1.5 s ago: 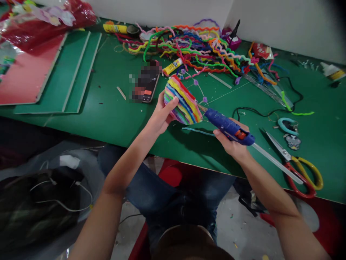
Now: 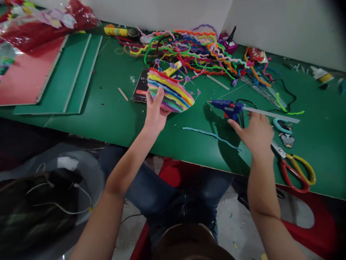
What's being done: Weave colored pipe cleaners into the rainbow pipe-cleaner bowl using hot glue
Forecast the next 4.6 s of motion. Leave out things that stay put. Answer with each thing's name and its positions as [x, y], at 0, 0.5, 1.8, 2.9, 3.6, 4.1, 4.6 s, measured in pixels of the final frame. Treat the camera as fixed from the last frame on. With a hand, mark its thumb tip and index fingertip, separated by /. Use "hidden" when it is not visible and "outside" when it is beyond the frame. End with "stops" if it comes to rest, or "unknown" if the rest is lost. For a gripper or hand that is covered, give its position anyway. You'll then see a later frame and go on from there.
rainbow pipe-cleaner bowl: [170, 92] [171, 92] [176, 95] [175, 94] [178, 96] stops
light blue pipe cleaner: [212, 135] [222, 139] [196, 100] [197, 104] [201, 109] stops
left hand: [161, 87]/[163, 83] [163, 87]/[162, 81] [174, 95]/[159, 77] [171, 104]/[159, 80] [176, 114]/[159, 79] [175, 110]/[163, 81] [174, 109]/[164, 82]
right hand: [228, 120]/[241, 116] [191, 130]/[189, 130] [200, 102]/[195, 101] [197, 105]/[201, 103] [202, 108]/[202, 106] [198, 109]/[203, 97] [197, 111]/[208, 91]

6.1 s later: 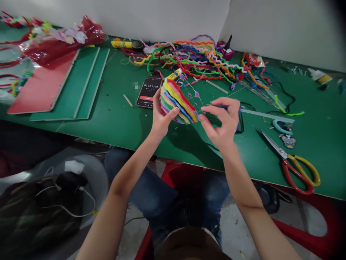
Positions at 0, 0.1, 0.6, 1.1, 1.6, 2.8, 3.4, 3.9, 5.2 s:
rainbow pipe-cleaner bowl: [179, 103] [178, 103] [175, 101] [181, 106] [187, 110] [187, 111] [188, 111] [187, 110] [190, 111]
light blue pipe cleaner: [202, 120] [199, 117] [200, 115] [210, 127] [206, 123] [203, 126] [204, 126] [205, 126] [214, 126]
left hand: [175, 113]/[164, 88] [175, 113]/[164, 88] [165, 97]/[162, 87] [171, 99]/[174, 95] [176, 113]/[175, 107] [177, 114]/[180, 112] [177, 116]/[179, 120] [163, 105]/[166, 103] [185, 121]/[180, 122]
right hand: [199, 115]/[201, 107] [196, 115]/[196, 110] [201, 120]/[208, 99] [192, 119]/[191, 101] [195, 124]/[188, 113] [190, 124]/[189, 122] [189, 124]/[188, 125] [193, 123]/[191, 121] [234, 126]/[250, 114]

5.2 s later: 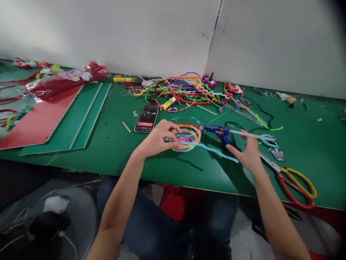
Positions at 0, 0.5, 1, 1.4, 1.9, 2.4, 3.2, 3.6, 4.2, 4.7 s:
rainbow pipe-cleaner bowl: [186, 136] [175, 139] [175, 140] [177, 141] [176, 141] [173, 140] stops
blue hot glue gun: [221, 134] [234, 129] [219, 135] [218, 137] [216, 135] [222, 126] [219, 125] [224, 126] [229, 131] [224, 134]
light blue pipe cleaner: [209, 148] [207, 118] [210, 118] [215, 123] [214, 123] [208, 120] [203, 116] [202, 114] stops
left hand: [182, 145]/[177, 146] [171, 135]/[168, 140] [172, 134]/[168, 141] [174, 136]/[170, 143] [175, 137]/[169, 145] [167, 135]/[161, 141] [166, 134]/[159, 141] [166, 134]/[159, 141] [165, 134]/[158, 141] [167, 137]/[165, 138]
right hand: [226, 145]/[238, 133] [223, 135]/[222, 136] [204, 140]/[214, 140] [206, 142]/[215, 143] [207, 141]/[213, 141] [210, 133]/[213, 132] [209, 133]/[212, 134] [213, 133]/[217, 130] [230, 141]/[237, 136] [177, 126]/[177, 123]

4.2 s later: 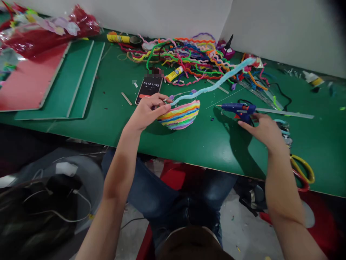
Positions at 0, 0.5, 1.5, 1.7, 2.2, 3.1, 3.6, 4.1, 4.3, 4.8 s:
rainbow pipe-cleaner bowl: [180, 115] [179, 116] [181, 116] [181, 116] [180, 115] [173, 114] [175, 112] [180, 108] [180, 109] [183, 105]
light blue pipe cleaner: [215, 86] [217, 80] [203, 101] [202, 103] [201, 103] [191, 109] [189, 115] [193, 113] stops
left hand: [171, 107]/[162, 115] [174, 110]/[171, 112] [174, 118]/[169, 115] [173, 117]/[168, 115] [172, 116]/[166, 114] [154, 111]/[149, 84] [170, 124]/[165, 114] [176, 120]/[170, 118] [174, 120]/[171, 119] [182, 121]/[173, 119]
right hand: [241, 122]/[249, 118] [188, 95]/[187, 93] [201, 97]/[201, 103] [200, 97]/[201, 102] [200, 98]/[202, 101] [191, 109]/[191, 110] [187, 114]/[190, 114] [188, 113]/[199, 112] stops

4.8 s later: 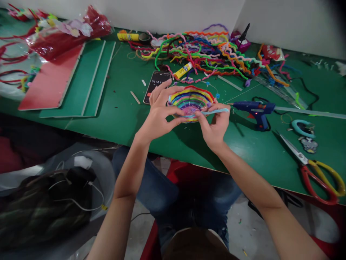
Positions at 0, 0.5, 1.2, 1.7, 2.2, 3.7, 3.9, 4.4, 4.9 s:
rainbow pipe-cleaner bowl: [191, 104] [190, 100] [198, 104] [198, 104] [198, 104] [193, 104] [193, 105] [193, 105] [190, 103]
light blue pipe cleaner: [202, 113] [201, 109] [214, 127] [214, 127] [214, 127] [213, 95] [212, 93] [213, 93] [213, 100]
left hand: [190, 122]/[181, 119] [188, 114]/[180, 111] [223, 149]/[224, 144] [199, 136]/[199, 138] [181, 137]/[185, 141] [194, 121]/[188, 117] [194, 121]/[189, 118] [194, 120]/[188, 117] [191, 118]/[181, 108]
right hand: [198, 112]/[208, 111] [207, 107]/[217, 103] [241, 132]/[225, 151] [214, 138]/[200, 138] [221, 141]/[216, 141] [199, 123]/[199, 116] [201, 122]/[201, 116] [198, 122]/[199, 110] [201, 114]/[207, 90]

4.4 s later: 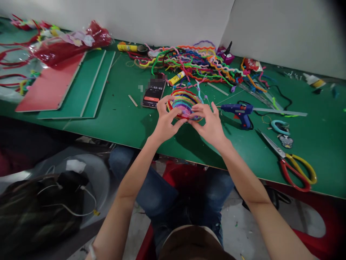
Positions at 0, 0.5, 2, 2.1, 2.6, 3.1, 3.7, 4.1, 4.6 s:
light blue pipe cleaner: [200, 95] [200, 100] [194, 115] [193, 115] [193, 109] [193, 115] [196, 114] [194, 111] [194, 115]
left hand: [186, 119]/[181, 116] [183, 117]/[175, 109] [177, 120]/[177, 118] [176, 120]/[176, 119] [177, 115]/[178, 116] [178, 117]/[178, 118] [182, 118]/[181, 121] [183, 119]/[184, 114] [188, 121]/[186, 120]
right hand: [190, 121]/[190, 110] [192, 113]/[196, 93] [186, 127]/[204, 98] [185, 127]/[203, 98] [186, 123]/[205, 98] [184, 125]/[201, 99] [196, 114]/[199, 109] [196, 112]/[197, 111] [194, 111]/[196, 115]

